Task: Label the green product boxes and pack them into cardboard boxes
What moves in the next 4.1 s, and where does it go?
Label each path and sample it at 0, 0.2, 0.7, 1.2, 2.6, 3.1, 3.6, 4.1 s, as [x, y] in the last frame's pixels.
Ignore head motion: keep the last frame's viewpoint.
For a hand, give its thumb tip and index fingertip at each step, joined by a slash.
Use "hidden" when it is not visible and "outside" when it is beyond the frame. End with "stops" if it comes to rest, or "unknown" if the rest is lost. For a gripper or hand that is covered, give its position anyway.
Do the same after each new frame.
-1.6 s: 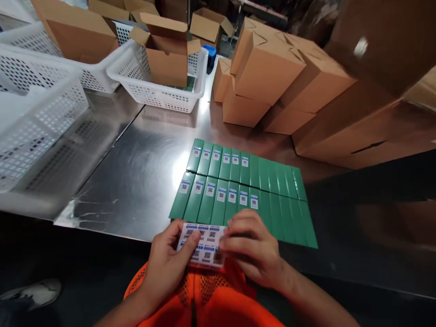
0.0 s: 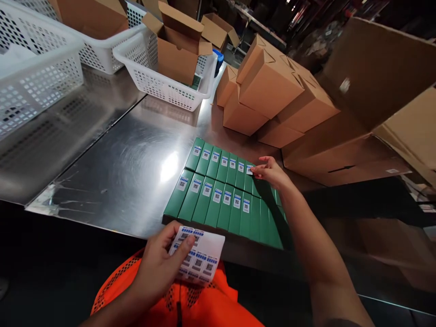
QR code label sheet: [199, 253] [198, 254] [195, 254] [193, 246] [209, 247] [210, 249] [213, 262] [220, 263]
QR code sticker: hidden hidden hidden hidden hidden hidden [207, 235] [212, 246]
right hand: [249, 169]/[260, 160] [248, 169]/[260, 160] [246, 170]/[257, 161] [217, 217]/[216, 208] [256, 207]/[266, 195] [255, 207]/[265, 196] [214, 239]/[213, 233] [221, 250]/[222, 245]

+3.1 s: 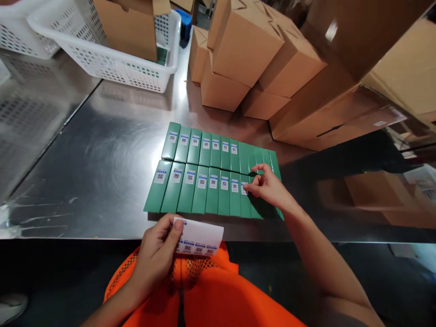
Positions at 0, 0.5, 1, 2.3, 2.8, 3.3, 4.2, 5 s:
QR code label sheet: [198, 237] [201, 249] [206, 250] [208, 243] [195, 237] [192, 232] [201, 237] [208, 238]
QR code sticker: hidden [196, 223] [201, 233] [242, 151] stops
QR code sticker: hidden hidden hidden hidden hidden [211, 204] [261, 189] [250, 193]
left hand: [183, 218]/[182, 233] [193, 220]/[180, 241] [202, 232]/[183, 253] [201, 239]/[188, 257] [182, 231]/[179, 244] [181, 214]/[181, 230] [193, 222]/[179, 247] [192, 222]/[180, 251]
right hand: [243, 185]/[253, 173] [199, 228]/[198, 221] [205, 238]/[207, 232] [243, 152]/[252, 140] [242, 155]/[249, 145] [210, 213]/[210, 200] [269, 187]/[269, 185] [252, 186]/[259, 181]

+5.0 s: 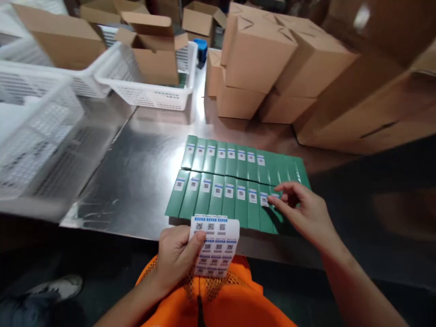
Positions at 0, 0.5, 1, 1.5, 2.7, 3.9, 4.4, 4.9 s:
QR code label sheet: [214, 246] [193, 253] [201, 258] [204, 253] [207, 253] [191, 226] [201, 233] [211, 240]
QR code sticker: [222, 226] [222, 236] [268, 158] [264, 159] stops
QR code sticker: [211, 225] [192, 228] [201, 233] [203, 229] [293, 182] hidden hidden [279, 198]
QR code sticker: [200, 224] [184, 227] [190, 230] [192, 227] [193, 228] hidden hidden [215, 221]
left hand: [197, 229]/[188, 257] [179, 234]/[175, 261] [192, 237]/[184, 261] [196, 234]/[190, 255] [195, 235]/[183, 261] [191, 240]/[189, 250] unknown
right hand: [263, 193]/[270, 187] [234, 221]/[237, 226] [268, 157]/[273, 142] [264, 158]/[271, 145] [292, 182]/[298, 183] unknown

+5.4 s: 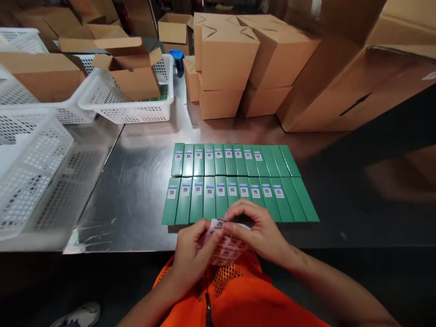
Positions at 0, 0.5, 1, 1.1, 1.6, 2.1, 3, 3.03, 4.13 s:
QR code label sheet: [226, 242] [233, 256] [224, 250] [225, 252] [212, 241] [221, 252] [225, 256] [225, 256] [231, 256]
QR code sticker: [219, 224] [277, 154] [268, 157] stops
QR code sticker: hidden hidden hidden hidden [230, 222] [261, 218] [290, 194] stops
QR code sticker: hidden hidden hidden hidden [219, 222] [229, 225] [235, 234] [235, 233] [282, 156]
left hand: [220, 231]/[215, 243] [225, 245]/[211, 260] [215, 244]/[204, 259] [215, 243]/[204, 259] [194, 224]/[192, 243] [209, 229]/[198, 254] [216, 236]/[203, 261] [215, 236]/[203, 261] [218, 237]/[208, 261]
right hand: [224, 227]/[225, 223] [272, 153]/[281, 150] [267, 157]/[274, 143] [267, 157]/[274, 142] [231, 221]/[225, 203] [271, 217]/[272, 223] [287, 191]/[296, 175] [287, 192]/[297, 175] [280, 154]/[287, 142]

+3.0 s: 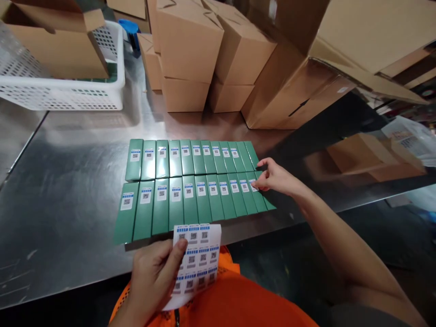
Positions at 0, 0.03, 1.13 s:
QR code sticker: [204, 234] [204, 234] [247, 150]
right hand: [251, 183]/[258, 167] [251, 184]/[259, 167] [244, 148]/[251, 136]

